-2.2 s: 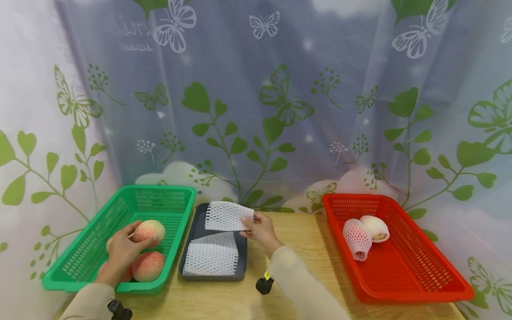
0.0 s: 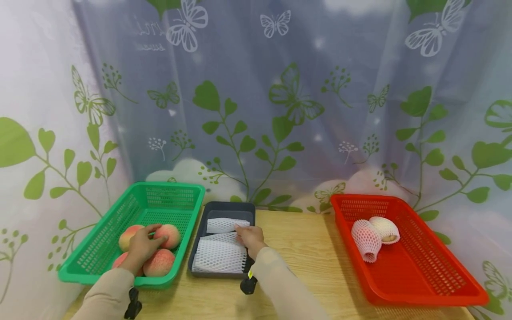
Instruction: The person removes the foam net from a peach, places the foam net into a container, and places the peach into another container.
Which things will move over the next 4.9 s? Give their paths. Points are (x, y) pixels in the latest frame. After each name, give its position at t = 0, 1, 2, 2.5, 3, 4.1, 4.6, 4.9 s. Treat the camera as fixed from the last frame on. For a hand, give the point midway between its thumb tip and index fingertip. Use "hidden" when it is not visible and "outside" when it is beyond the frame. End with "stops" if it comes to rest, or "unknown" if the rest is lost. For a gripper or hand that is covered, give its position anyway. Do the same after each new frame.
left hand: (170, 227) (172, 222) (223, 214) (261, 219) (298, 230) (353, 258) (360, 267) (361, 268)
right hand: (239, 224) (258, 203) (324, 196) (356, 202) (362, 211) (360, 228) (387, 283) unknown

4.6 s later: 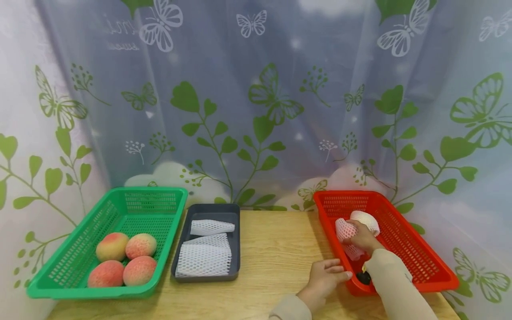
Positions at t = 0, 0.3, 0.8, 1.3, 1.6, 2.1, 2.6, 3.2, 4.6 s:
pink peach: (348, 233) (349, 233) (350, 232) (352, 228) (352, 221) (344, 214) (321, 220) (290, 242) (274, 257)
white foam net: (349, 236) (349, 236) (350, 236) (352, 230) (352, 223) (342, 217) (320, 223) (290, 244) (275, 257)
left hand: (343, 262) (344, 262) (344, 263) (344, 263) (344, 263) (332, 251) (298, 229) (274, 228) (266, 252)

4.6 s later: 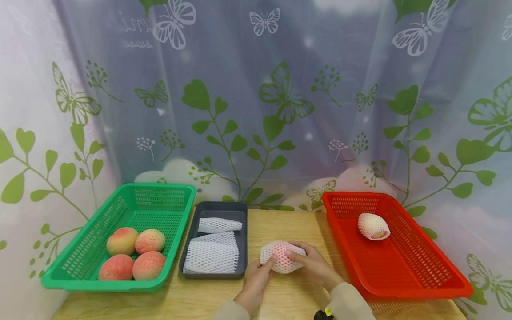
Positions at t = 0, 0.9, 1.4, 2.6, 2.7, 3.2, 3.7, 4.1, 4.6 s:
left hand: (274, 252) (269, 245) (269, 244) (251, 226) (248, 225) (238, 224) (257, 228) (271, 233) (275, 241)
right hand: (286, 242) (285, 237) (286, 237) (312, 227) (314, 227) unknown

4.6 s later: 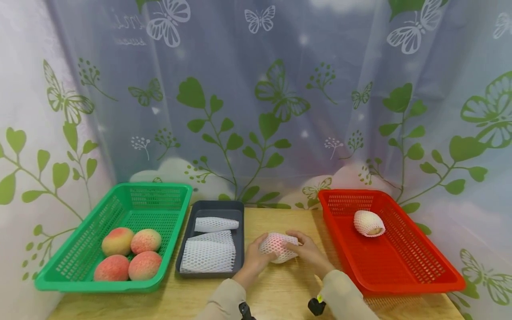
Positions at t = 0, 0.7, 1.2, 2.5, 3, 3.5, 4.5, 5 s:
pink peach: (278, 247) (276, 247) (277, 244) (275, 238) (273, 241) (265, 242) (232, 229) (208, 221)
white foam net: (278, 247) (277, 247) (279, 244) (277, 238) (276, 241) (269, 242) (253, 229) (245, 224)
left hand: (272, 239) (271, 238) (271, 237) (256, 231) (258, 231) (258, 234) (233, 223) (209, 213)
right hand: (284, 234) (280, 235) (280, 233) (280, 229) (278, 231) (276, 235) (262, 220) (256, 217)

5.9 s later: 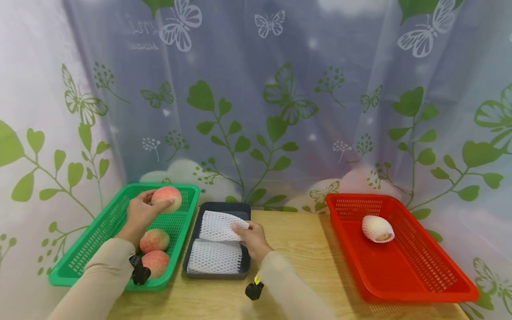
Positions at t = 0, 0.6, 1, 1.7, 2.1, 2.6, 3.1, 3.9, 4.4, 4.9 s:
pink peach: (166, 199) (167, 214) (168, 215) (144, 215) (169, 216) (160, 213) (161, 222) stops
white foam net: (222, 227) (218, 237) (218, 237) (218, 238) (218, 238) (221, 233) stops
left hand: (170, 192) (172, 207) (170, 213) (171, 217) (173, 214) (176, 211) (180, 207) (207, 206) (236, 213) (262, 222)
right hand: (235, 222) (231, 233) (231, 234) (231, 234) (231, 232) (232, 226) (236, 221) (262, 205) (290, 200) (323, 200)

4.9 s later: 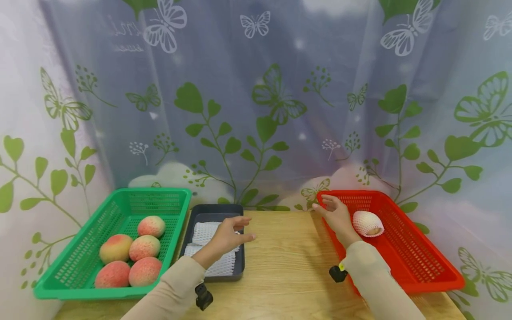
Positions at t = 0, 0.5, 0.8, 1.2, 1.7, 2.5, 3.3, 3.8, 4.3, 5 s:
pale peach in white foam net: (368, 224) (368, 224) (368, 224) (366, 224) (365, 222) (362, 223) (359, 228) stops
left hand: (254, 223) (282, 233) (297, 240) (311, 244) (326, 248) (341, 253) (345, 258) stops
right hand: (314, 198) (339, 200) (350, 204) (363, 209) (362, 217) (359, 220) (357, 223) (356, 224) unknown

